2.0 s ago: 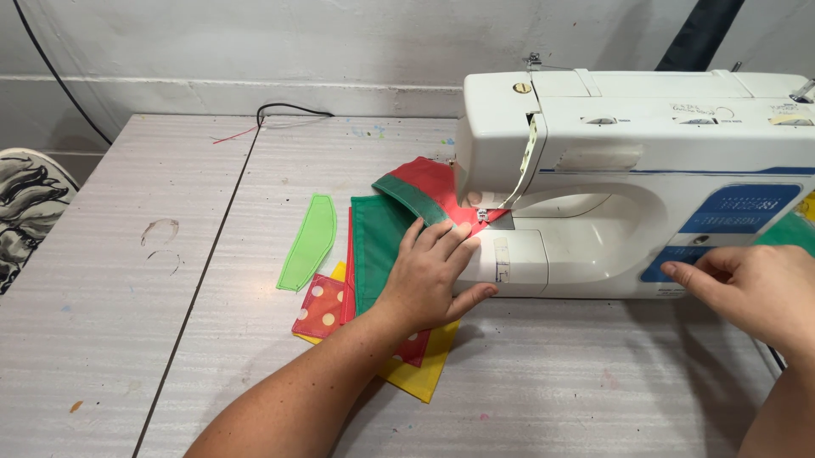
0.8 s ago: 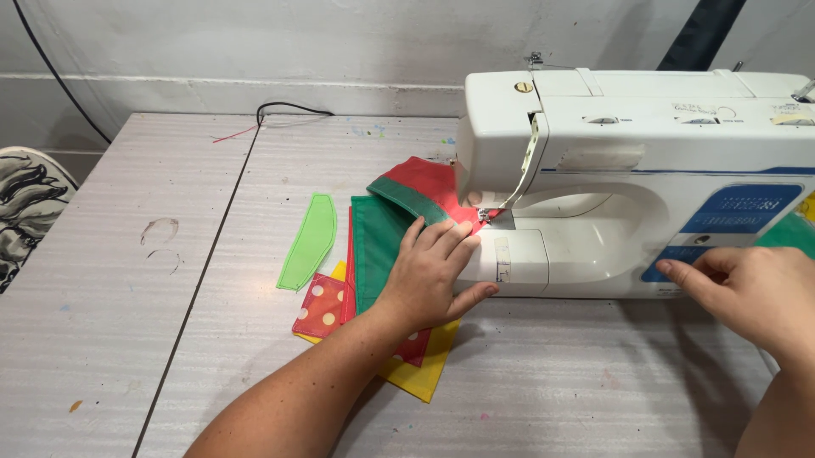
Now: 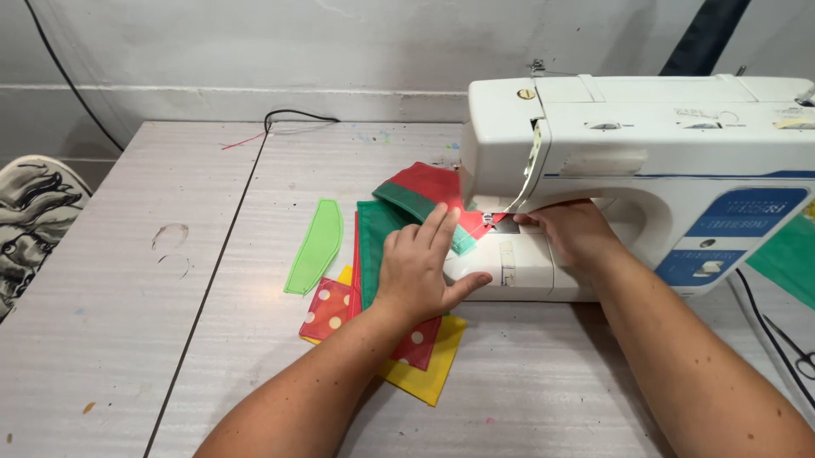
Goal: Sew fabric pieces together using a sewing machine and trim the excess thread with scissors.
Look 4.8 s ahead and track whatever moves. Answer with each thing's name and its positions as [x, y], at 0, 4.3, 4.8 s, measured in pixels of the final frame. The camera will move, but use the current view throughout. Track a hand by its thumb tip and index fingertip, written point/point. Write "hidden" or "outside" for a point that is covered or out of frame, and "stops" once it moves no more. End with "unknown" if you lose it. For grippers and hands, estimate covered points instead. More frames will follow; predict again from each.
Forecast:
red and green stitched fabric panel: [427, 200] [359, 196] [325, 192]
small metal scissors: [795, 351] [795, 351] [694, 360]
left hand: [488, 277]/[454, 214] [376, 192]/[345, 176] [338, 191]/[310, 168]

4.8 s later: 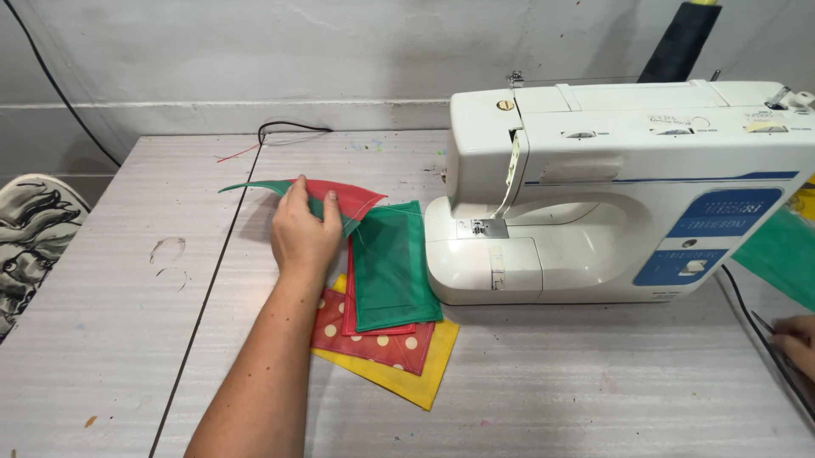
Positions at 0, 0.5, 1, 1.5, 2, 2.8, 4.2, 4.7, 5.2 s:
red and green stitched fabric panel: [318, 200] [336, 203] [334, 267] [325, 260] [325, 264] [334, 266] [339, 268] [337, 278] [338, 281]
small metal scissors: [691, 357] [620, 364] [567, 369] [568, 361] [473, 338] [437, 299] [437, 324] [436, 297] [425, 287]
left hand: [330, 198]/[302, 177] [320, 188]/[321, 160] [332, 270]/[343, 272] [412, 262]/[412, 254] [416, 255]/[397, 269] [425, 266]/[429, 270] [427, 251]/[400, 263] [423, 245]/[424, 251] [422, 242]/[422, 251]

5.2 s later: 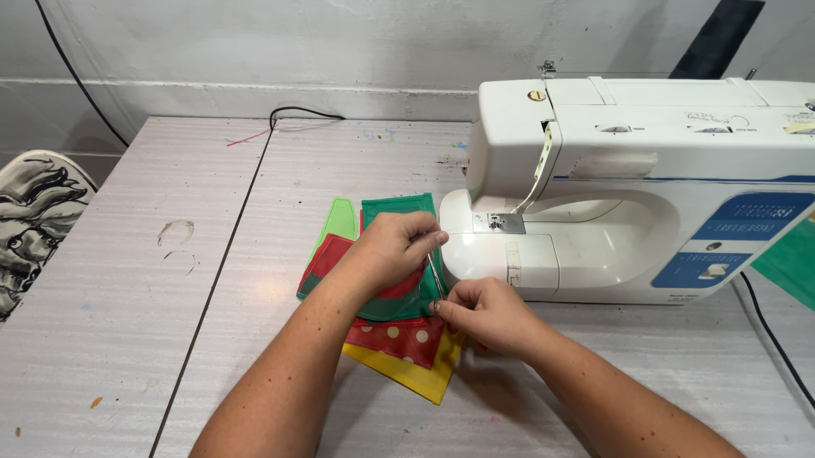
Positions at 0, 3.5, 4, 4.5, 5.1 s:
red and green stitched fabric panel: [350, 272] [386, 231] [380, 270] [524, 401] outside
small metal scissors: [438, 282] hidden hidden [616, 364] [656, 336]
left hand: [438, 236]/[437, 246] [387, 170]/[381, 171] [398, 188]/[392, 177] [516, 338]/[528, 305] [531, 363]/[540, 356]

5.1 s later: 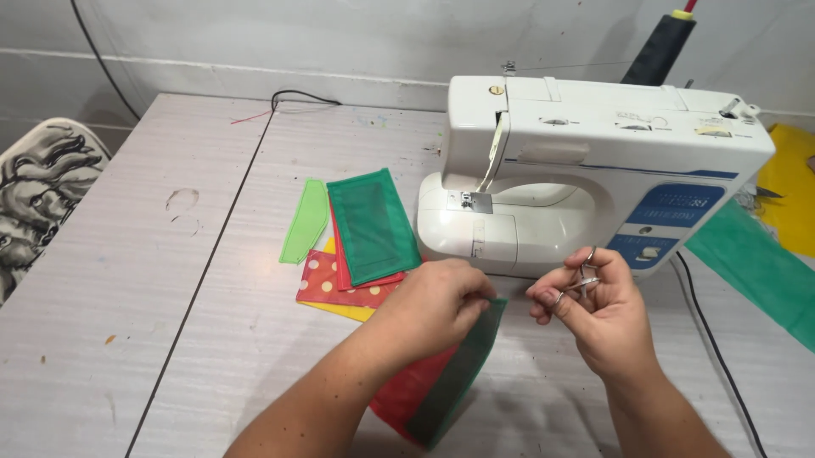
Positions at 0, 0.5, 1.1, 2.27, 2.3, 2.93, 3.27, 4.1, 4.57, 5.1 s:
red and green stitched fabric panel: [442, 375] [434, 377] [450, 394] [451, 403] [451, 402] [443, 393] [432, 394] [435, 272] [417, 254] [426, 264]
small metal scissors: [579, 282] [532, 289] [552, 271] [509, 335] [509, 335] [574, 278] [544, 276] hidden hidden hidden
left hand: [479, 302]/[488, 298] [484, 315]/[488, 309] [483, 304]/[488, 305] [484, 294]/[488, 302] [485, 295]/[489, 304] [486, 287]/[483, 291] [486, 294]/[488, 292] [352, 209]/[421, 218] [320, 186]/[392, 193] [322, 195]/[397, 205]
right hand: [547, 294]/[573, 269] [517, 311]/[527, 277] [533, 284]/[551, 257] [517, 370]/[521, 364] [515, 370]/[520, 364] [555, 311]/[554, 289] [532, 305]/[540, 268] unknown

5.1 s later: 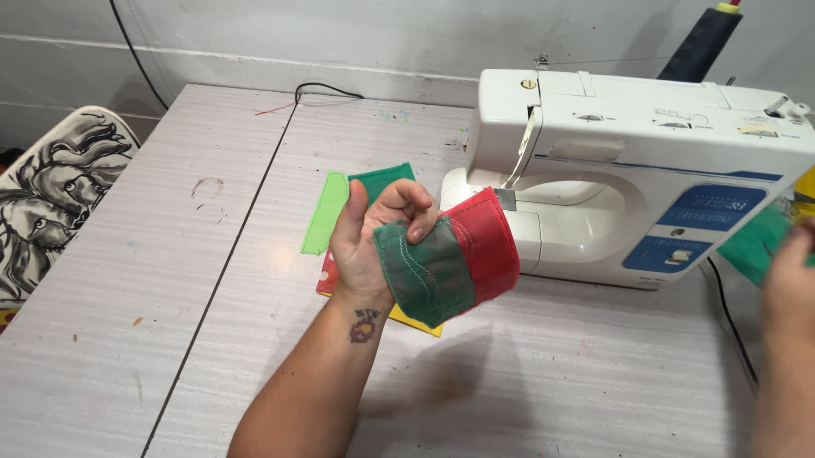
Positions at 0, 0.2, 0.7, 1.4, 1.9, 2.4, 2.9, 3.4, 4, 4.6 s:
red and green stitched fabric panel: [452, 261] [458, 270] [490, 258] [515, 265] [519, 251] [510, 249] [507, 249] [509, 257] stops
left hand: [350, 187]/[425, 200] [358, 187]/[426, 200] [412, 232]/[407, 197] [419, 248]/[430, 198] [399, 227]/[416, 225] [387, 205]/[406, 195] [392, 213]/[410, 202] [393, 233]/[420, 216] [414, 235]/[421, 223] [412, 243]/[416, 237]

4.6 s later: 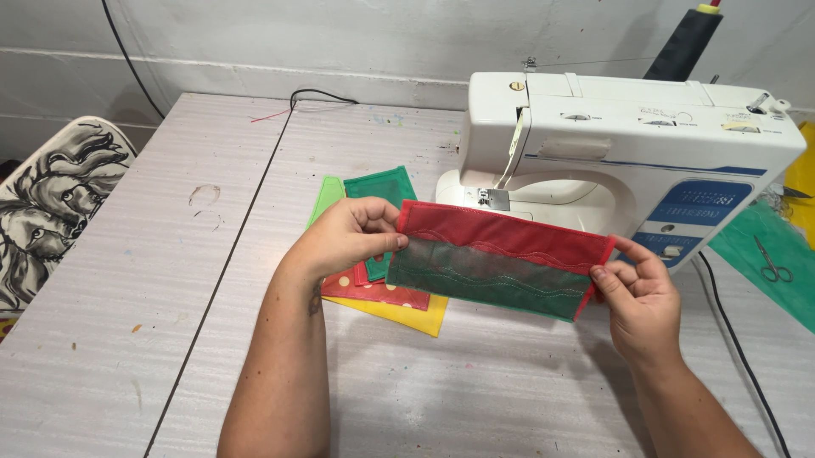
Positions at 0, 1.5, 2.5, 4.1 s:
red and green stitched fabric panel: [499, 260] [562, 312] stops
green fabric rectangle: [379, 187] [389, 222] [367, 175] [387, 289]
red fabric rectangle: [360, 274] [363, 276] [346, 191] [348, 307]
left hand: [405, 241]/[408, 235] [375, 249]/[381, 234] [337, 193]/[336, 191] [325, 261]/[323, 255]
right hand: [598, 270]/[613, 240] [535, 343]/[525, 308] [467, 338]/[459, 316] [434, 336]/[427, 304]

